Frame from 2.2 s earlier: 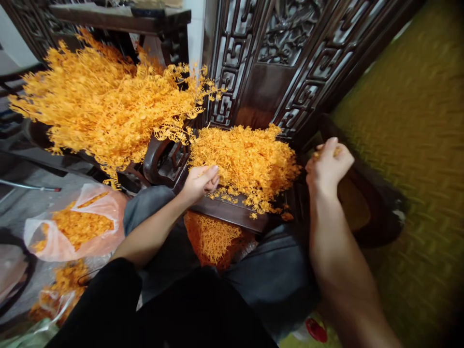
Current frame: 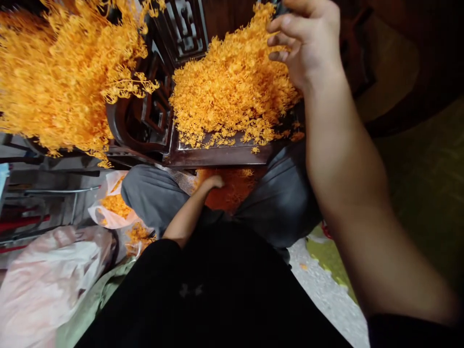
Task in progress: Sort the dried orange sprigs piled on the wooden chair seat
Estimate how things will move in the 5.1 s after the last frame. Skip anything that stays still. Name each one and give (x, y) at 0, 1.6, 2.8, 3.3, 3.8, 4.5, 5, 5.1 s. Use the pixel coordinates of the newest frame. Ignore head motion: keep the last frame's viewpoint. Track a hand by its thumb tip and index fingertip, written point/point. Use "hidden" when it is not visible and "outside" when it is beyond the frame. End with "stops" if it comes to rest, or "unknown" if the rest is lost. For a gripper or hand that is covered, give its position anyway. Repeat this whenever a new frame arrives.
branching orange sprig: hidden hidden outside outside outside (211, 37) (207, 88) (210, 91)
right hand: (284, 20)/outside (11, 46)/(14, 45) unknown

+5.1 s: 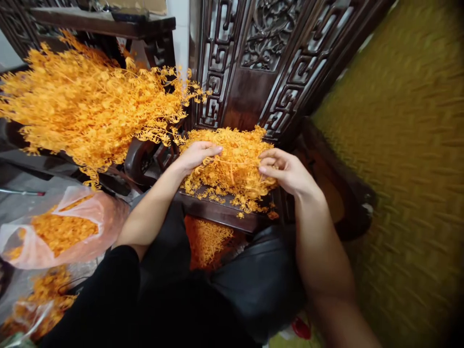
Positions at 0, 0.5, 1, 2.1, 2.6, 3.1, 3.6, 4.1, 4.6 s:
branching orange sprig: (231, 167) (236, 163) (237, 160) (233, 177) (231, 181) (230, 178) (230, 181) (235, 180) (235, 184)
left hand: (223, 145)/(215, 155) (220, 132)/(217, 143) (217, 144)/(210, 145) (228, 166)/(220, 155) (226, 165)/(221, 169) (228, 153)/(219, 163) (231, 152)/(232, 159) (233, 158)/(232, 167) (234, 157)/(244, 154)
right hand: (259, 171)/(259, 159) (260, 173)/(261, 149) (276, 159)/(270, 146) (244, 175)/(241, 165) (253, 187)/(247, 186) (232, 169)/(229, 170) (225, 180)/(229, 174) (241, 160)/(239, 169) (228, 173)/(232, 165)

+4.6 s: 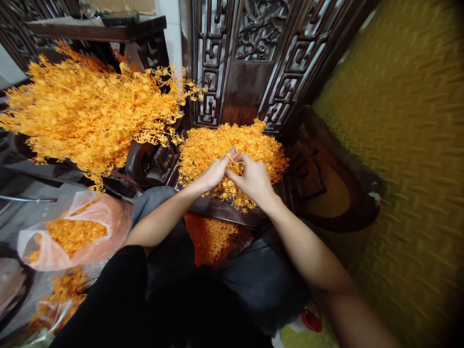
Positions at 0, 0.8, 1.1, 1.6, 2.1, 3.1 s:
branching orange sprig: (235, 180) (234, 186) (234, 187) (235, 188) (235, 192) (246, 188)
left hand: (232, 153)/(243, 149) (230, 148)/(232, 145) (225, 149)/(226, 139) (220, 152)/(223, 143) (234, 163)/(233, 162) (233, 177)/(239, 159)
right hand: (227, 170)/(231, 162) (225, 170)/(225, 173) (221, 174)/(222, 179) (220, 184)/(216, 184) (218, 181)/(216, 182) (234, 180)/(231, 182)

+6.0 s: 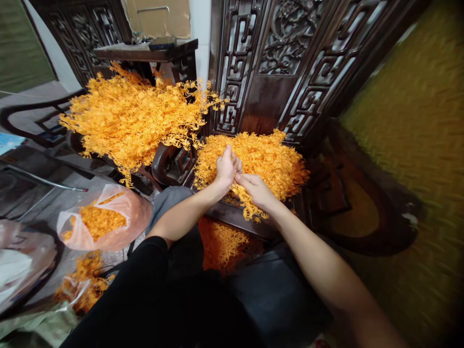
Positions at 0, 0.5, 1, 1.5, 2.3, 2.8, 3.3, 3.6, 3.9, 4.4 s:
branching orange sprig: (246, 198) (272, 183) (279, 202) (269, 206) (241, 177) (247, 182) (244, 178) (245, 180) (249, 182) (245, 182)
left hand: (224, 140)/(232, 160) (252, 166)/(253, 162) (262, 192)/(261, 183) (253, 193)/(246, 192) (236, 174)/(229, 183) (243, 178)/(241, 186) (235, 172)/(228, 180) (238, 173)/(232, 181) (242, 181)/(235, 190) (235, 177)/(226, 185)
right hand: (233, 176)/(242, 188) (266, 162)/(269, 173) unknown

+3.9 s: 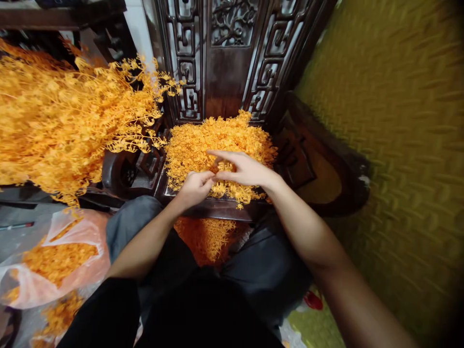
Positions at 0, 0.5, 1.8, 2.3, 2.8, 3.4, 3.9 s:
branching orange sprig: (225, 178) (220, 178) (230, 183) (214, 177) (216, 173) (225, 170) (217, 181)
left hand: (217, 178)/(212, 188) (209, 175)/(201, 186) (224, 184)/(217, 190) (205, 173)/(204, 178) (214, 169)/(212, 177) (226, 172)/(217, 180) (215, 176)/(211, 185)
right hand: (219, 167)/(214, 162) (255, 123)/(251, 138) (249, 121)/(256, 140) (280, 120)/(260, 129) (219, 162)/(225, 138) (227, 134)/(236, 155) (263, 119)/(259, 139)

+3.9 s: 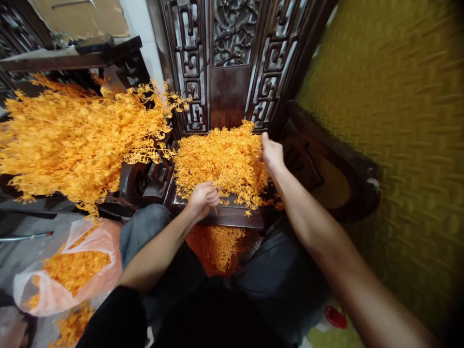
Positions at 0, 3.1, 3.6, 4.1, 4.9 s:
branching orange sprig: (223, 188) (217, 176) (203, 178) (200, 179) (205, 184)
left hand: (221, 183)/(218, 191) (219, 178)/(216, 177) (215, 174)/(206, 172) (215, 175)/(205, 174) (218, 178)/(211, 181)
right hand: (264, 127)/(262, 146) (220, 169)/(227, 165) (233, 159)/(236, 152) (236, 143)/(237, 141) (238, 153)/(240, 156)

